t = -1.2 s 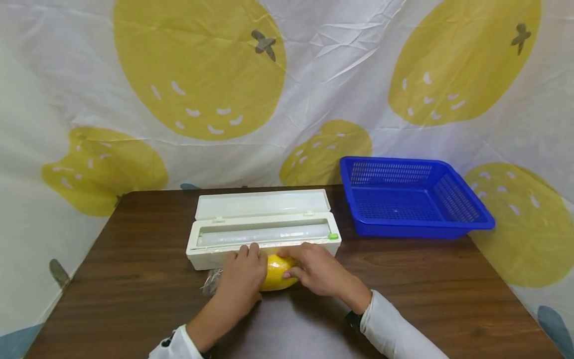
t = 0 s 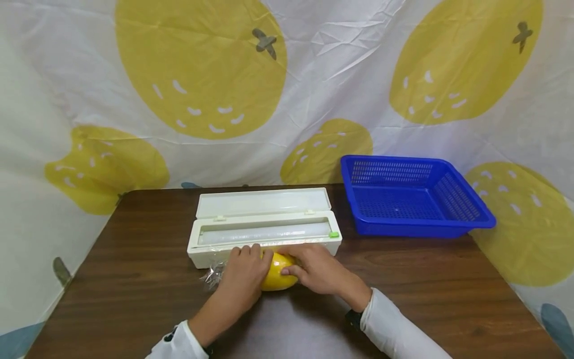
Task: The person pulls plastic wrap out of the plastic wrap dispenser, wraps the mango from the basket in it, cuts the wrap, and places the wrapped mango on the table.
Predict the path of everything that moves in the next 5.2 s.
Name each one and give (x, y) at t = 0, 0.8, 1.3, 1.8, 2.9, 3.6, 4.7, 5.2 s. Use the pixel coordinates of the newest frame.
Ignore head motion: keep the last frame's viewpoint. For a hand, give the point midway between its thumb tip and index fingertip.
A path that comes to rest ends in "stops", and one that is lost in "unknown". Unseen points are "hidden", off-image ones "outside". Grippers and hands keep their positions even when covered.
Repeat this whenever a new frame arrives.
left hand: (258, 260) (261, 266) (262, 265) (263, 266) (265, 271) (264, 275) (262, 274) (264, 270)
right hand: (274, 255) (276, 261) (277, 266) stops

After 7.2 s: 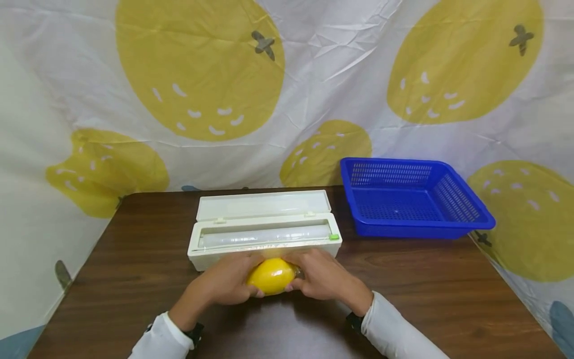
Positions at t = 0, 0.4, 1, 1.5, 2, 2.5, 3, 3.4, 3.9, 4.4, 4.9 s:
right hand: (280, 271) (280, 269) (278, 266) (278, 265) (277, 265) (276, 268) (276, 266) (276, 263) (274, 259) stops

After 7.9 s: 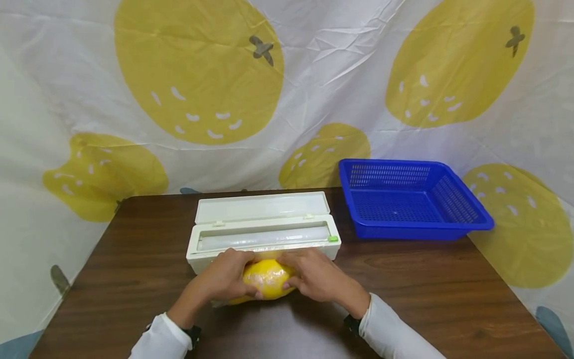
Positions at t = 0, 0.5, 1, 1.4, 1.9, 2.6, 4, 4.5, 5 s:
sheet of clear plastic wrap: (263, 276) (264, 276) (264, 276) (269, 277) (265, 274) (265, 272) (297, 278) stops
left hand: (261, 273) (263, 272) (265, 277) (261, 280) (260, 277) (262, 273) (328, 240) (328, 236) (306, 238)
right hand: (275, 268) (274, 266) (276, 264) (276, 265) (274, 267) (285, 251) (317, 239) (321, 236) (318, 241)

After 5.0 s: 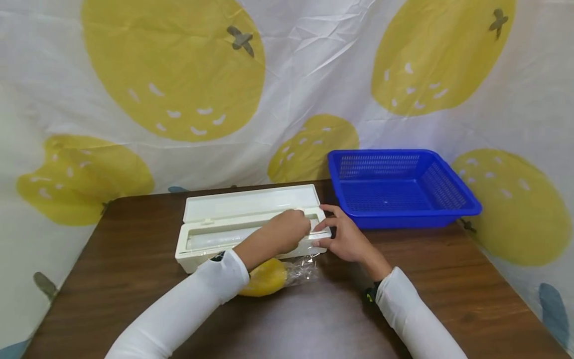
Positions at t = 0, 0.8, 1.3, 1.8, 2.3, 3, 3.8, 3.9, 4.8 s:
yellow mango: (256, 278) (256, 278) (256, 278) (256, 278) (247, 281) (248, 284) (259, 281) (260, 278) (273, 253)
sheet of clear plastic wrap: (271, 272) (271, 272) (271, 272) (251, 287) (244, 288) (243, 288) (240, 290) (242, 289) (259, 272)
left hand: (296, 232) (190, 248) (208, 244) (242, 247) (253, 265) (256, 276) (266, 280) (268, 277) (268, 248)
right hand: (309, 235) (309, 235) (308, 234) (308, 228) (308, 230) (290, 241) (272, 264) (275, 260) (279, 260)

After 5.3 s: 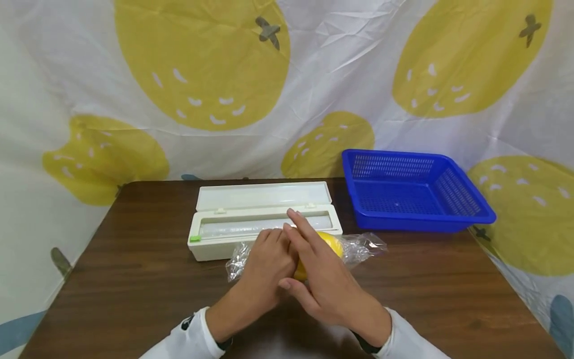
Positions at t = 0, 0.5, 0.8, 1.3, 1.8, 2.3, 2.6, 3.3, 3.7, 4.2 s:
yellow mango: (306, 255) (292, 250) (299, 249) (308, 251) (309, 251) (309, 252) (307, 249) (320, 244) (314, 246) (306, 245)
sheet of clear plastic wrap: (306, 254) (295, 250) (292, 251) (300, 253) (301, 254) (301, 255) (302, 251) (320, 244) (314, 246) (306, 245)
left hand: (291, 245) (294, 237) (295, 236) (301, 240) (302, 241) (303, 242) (307, 244) (301, 226) (284, 226) (271, 212)
right hand: (281, 247) (297, 222) (306, 218) (314, 212) (314, 215) (316, 216) (319, 216) (331, 212) (329, 215) (324, 217)

